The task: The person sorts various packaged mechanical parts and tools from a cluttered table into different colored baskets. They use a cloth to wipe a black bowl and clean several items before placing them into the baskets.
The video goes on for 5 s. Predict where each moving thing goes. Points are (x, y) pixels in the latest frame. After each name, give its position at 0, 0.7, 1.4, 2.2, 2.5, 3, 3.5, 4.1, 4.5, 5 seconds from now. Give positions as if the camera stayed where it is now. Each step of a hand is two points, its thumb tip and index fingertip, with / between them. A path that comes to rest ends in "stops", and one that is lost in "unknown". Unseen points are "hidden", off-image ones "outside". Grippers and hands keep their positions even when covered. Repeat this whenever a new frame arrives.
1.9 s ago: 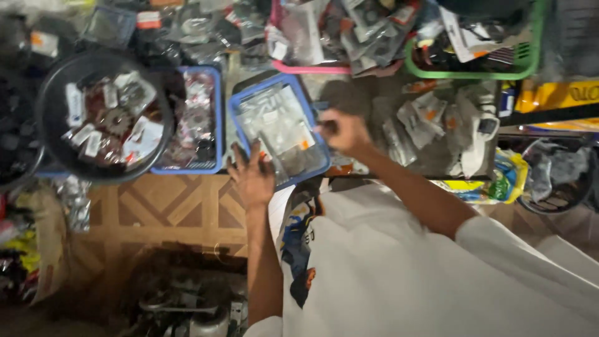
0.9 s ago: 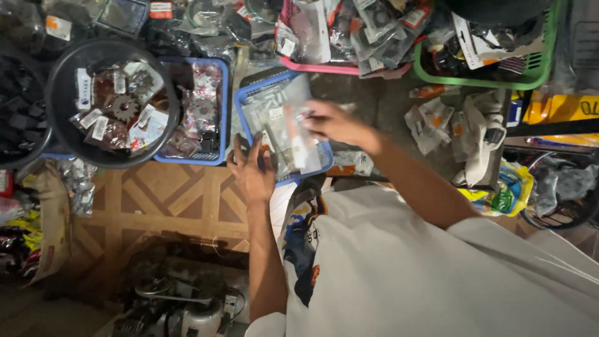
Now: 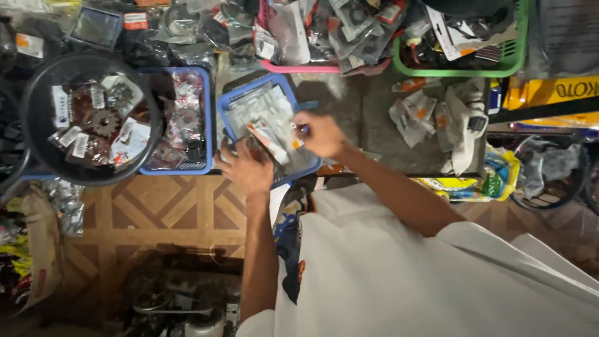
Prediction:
off-white cloth: (465, 124) (465, 124) (465, 124) (465, 124) (465, 124) (465, 124) (465, 124) (465, 124) (465, 124) (470, 100)
small clear parts packet: (404, 122) (399, 121) (278, 140) hidden hidden hidden hidden hidden hidden hidden
white packet with orange header: (419, 113) (419, 113) (419, 113) (413, 107) (363, 107) (240, 111) (240, 104) (233, 110) stops
clear packet with orange label: hidden hidden hidden hidden (413, 109) (413, 109) (419, 110) (264, 109) stops
left hand: (262, 155)/(249, 140) (268, 160)/(241, 154) (275, 157)/(244, 154) (304, 144)/(280, 127) (280, 148)/(271, 138) (228, 116)/(226, 118) (251, 121)/(242, 106) (251, 131)/(243, 114) (266, 131)/(259, 104) (279, 133)/(271, 106)
right hand: (296, 131)/(295, 123) (410, 106)/(419, 116) (287, 143)/(286, 123) (395, 120)/(404, 113) (375, 106)/(374, 96) (333, 126)/(335, 111) (408, 111)/(414, 113) (269, 112)/(272, 101) (328, 114)/(337, 96) (448, 123)/(466, 109)

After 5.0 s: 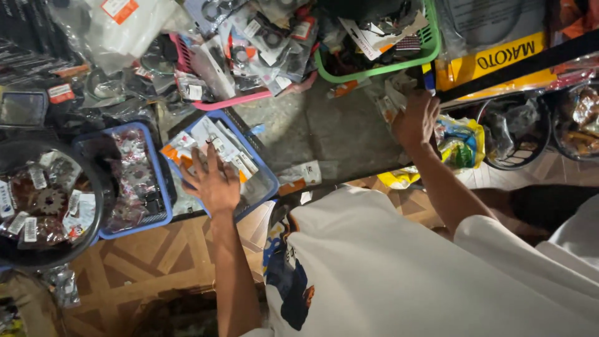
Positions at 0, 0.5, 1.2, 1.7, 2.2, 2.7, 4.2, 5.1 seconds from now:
off-white cloth: (404, 92) (401, 84) (406, 104) stops
clear packet with orange label: (384, 106) (385, 101) (247, 186) (215, 171) (208, 172) (208, 172) hidden hidden
orange and white parts packet: (299, 177) (299, 177) (299, 177) (299, 177) (289, 174) (311, 135) (216, 208) (235, 176)
slim orange-labelled packet: (347, 88) (347, 88) (347, 88) (347, 88) (347, 88) (347, 88) (347, 88) (337, 96)
left hand: (230, 167)/(214, 145) (225, 184)/(205, 160) (252, 190)/(246, 184) (204, 191)/(195, 183) (224, 196)/(220, 191) (246, 189)/(242, 187) (216, 212)/(209, 211) (249, 188)/(237, 176)
right hand: (396, 115)/(407, 98) (380, 109)/(393, 106) (272, 191)/(274, 181) (230, 159)/(232, 146) (285, 179)/(283, 158) (312, 139)/(317, 135) (228, 219)/(224, 203) (346, 99)/(339, 85)

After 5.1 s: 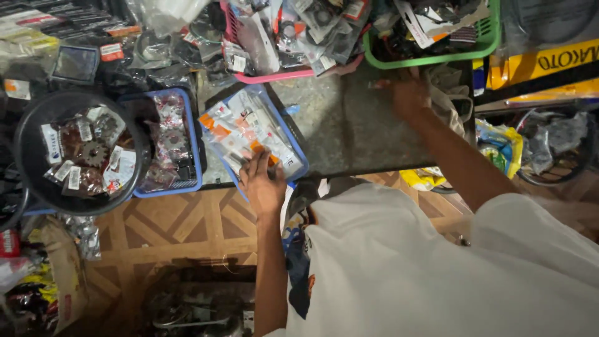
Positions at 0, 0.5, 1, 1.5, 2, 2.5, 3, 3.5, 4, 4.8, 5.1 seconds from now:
blue plastic basket: (255, 140) (254, 144) (256, 142) (235, 137) (235, 129) stops
black plastic bowl: (447, 4) (447, 4) (447, 4) (447, 4) (447, 4) (447, 4) outside (368, 103) (355, 123) (345, 126) (345, 126)
off-white cloth: (449, 101) (449, 101) (449, 101) (449, 101) (449, 101) (449, 101) (449, 101) (449, 101) (449, 101) (439, 90) (376, 121)
slim orange-labelled packet: (386, 84) (271, 146) (229, 160) (229, 160) hidden hidden hidden hidden hidden hidden hidden
clear packet with red label: hidden hidden hidden hidden hidden hidden hidden (448, 86) (448, 86) (431, 110) (435, 124)
left hand: (281, 166)/(271, 153) (250, 188)/(236, 185) (251, 194)/(245, 192) (209, 186)/(198, 181) (232, 169)/(217, 153) (243, 188)/(225, 174) (283, 195)/(263, 186) (329, 186)/(315, 178) (341, 151)/(335, 133) (357, 131)/(350, 129) (369, 157)/(371, 145)
right hand: (392, 89)/(387, 74) (283, 157)/(281, 141) (290, 147)/(298, 133) (270, 154)/(275, 146) (268, 151)/(273, 144) (408, 32)/(419, 39) (450, 2)/outside (412, 141)/(409, 120) (383, 142)/(381, 131) (458, 99)/(461, 93) (398, 152)/(382, 135)

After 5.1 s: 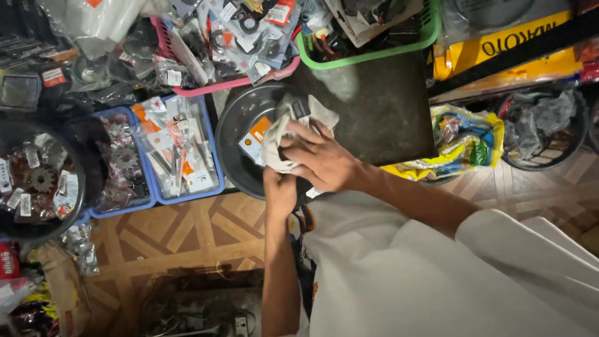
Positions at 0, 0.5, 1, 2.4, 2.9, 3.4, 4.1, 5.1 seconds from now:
off-white cloth: (295, 136) (304, 134) (268, 174) (345, 131) (287, 136) (283, 153) (285, 134) (404, 124)
clear packet with red label: (282, 153) (283, 181) hidden (380, 102) (381, 108) (381, 108) (381, 108) hidden
white and orange sprocket packet: hidden hidden hidden (284, 146) (260, 145) (260, 141) hidden (379, 101)
left hand: (295, 171)/(294, 159) (272, 170)/(272, 160) (261, 170)/(261, 147) (273, 149)/(273, 152) (269, 158)/(263, 144) (254, 136)/(261, 136) (256, 155)/(277, 138) (285, 144)/(282, 141)
right hand: (297, 171)/(286, 154) (314, 129)/(308, 115) (286, 202)/(271, 184) (348, 127)/(352, 106) (287, 157)/(266, 141) (290, 180)/(276, 157) (279, 162)/(267, 135) (392, 104)/(394, 105)

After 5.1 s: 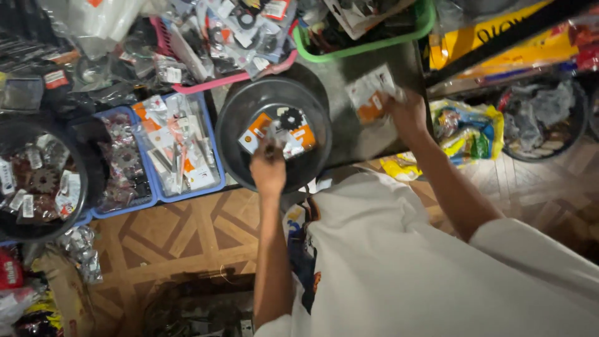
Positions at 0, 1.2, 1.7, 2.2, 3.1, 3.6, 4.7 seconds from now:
off-white cloth: (398, 117) (309, 119) (300, 134) (292, 132) (326, 139) (359, 158) (289, 128)
small black sprocket: (290, 119) (295, 146) (286, 155) (295, 159) (314, 168) (349, 130) (356, 128)
left hand: (282, 143)/(279, 141) (284, 149)/(287, 137) (270, 160)/(280, 145) (287, 160)/(273, 135) (305, 151)/(299, 130) (311, 141)/(306, 128) (274, 156)/(280, 146)
right hand: (384, 98)/(386, 99) (306, 153)/(300, 124) (309, 161)/(289, 146) (301, 172)/(296, 164) (320, 110)/(313, 115) (346, 133)/(350, 125) (284, 168)/(265, 142)

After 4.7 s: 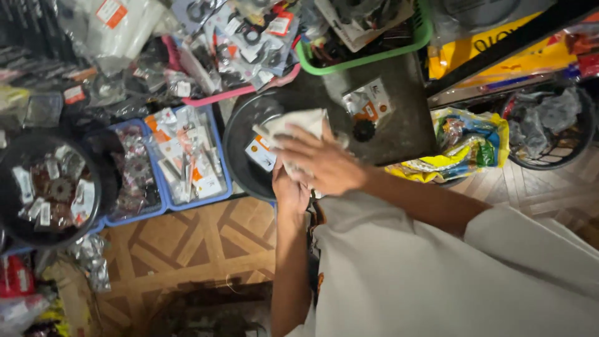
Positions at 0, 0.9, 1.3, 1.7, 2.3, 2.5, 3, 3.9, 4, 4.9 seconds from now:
off-white cloth: (299, 136) (307, 187) (256, 171) (256, 195) (371, 163) (391, 156) (406, 150) (313, 164) (300, 168) (290, 185)
white and orange sprocket packet: (262, 152) (256, 170) (241, 182) (226, 194) (344, 123) (392, 108) stops
white and orange sprocket packet: (288, 143) (288, 143) (288, 143) (288, 143) (288, 143) (271, 146) (284, 152) (281, 175) (274, 185) (261, 193)
left hand: (284, 164)/(290, 155) (250, 178)/(234, 166) (253, 192)/(258, 170) (213, 200)/(211, 177) (294, 170)/(277, 152) (285, 162)/(269, 145) (286, 149)/(278, 144) (240, 188)/(273, 148) (246, 188)/(272, 155) (245, 178)/(262, 152)
right hand: (294, 174)/(276, 149) (292, 160)/(287, 160) (265, 207)/(240, 172) (285, 217)/(264, 210) (373, 132)/(375, 139) (396, 106)/(398, 115) (414, 118)/(414, 117) (274, 150)/(254, 128) (272, 162)/(254, 147) (266, 200)/(245, 167)

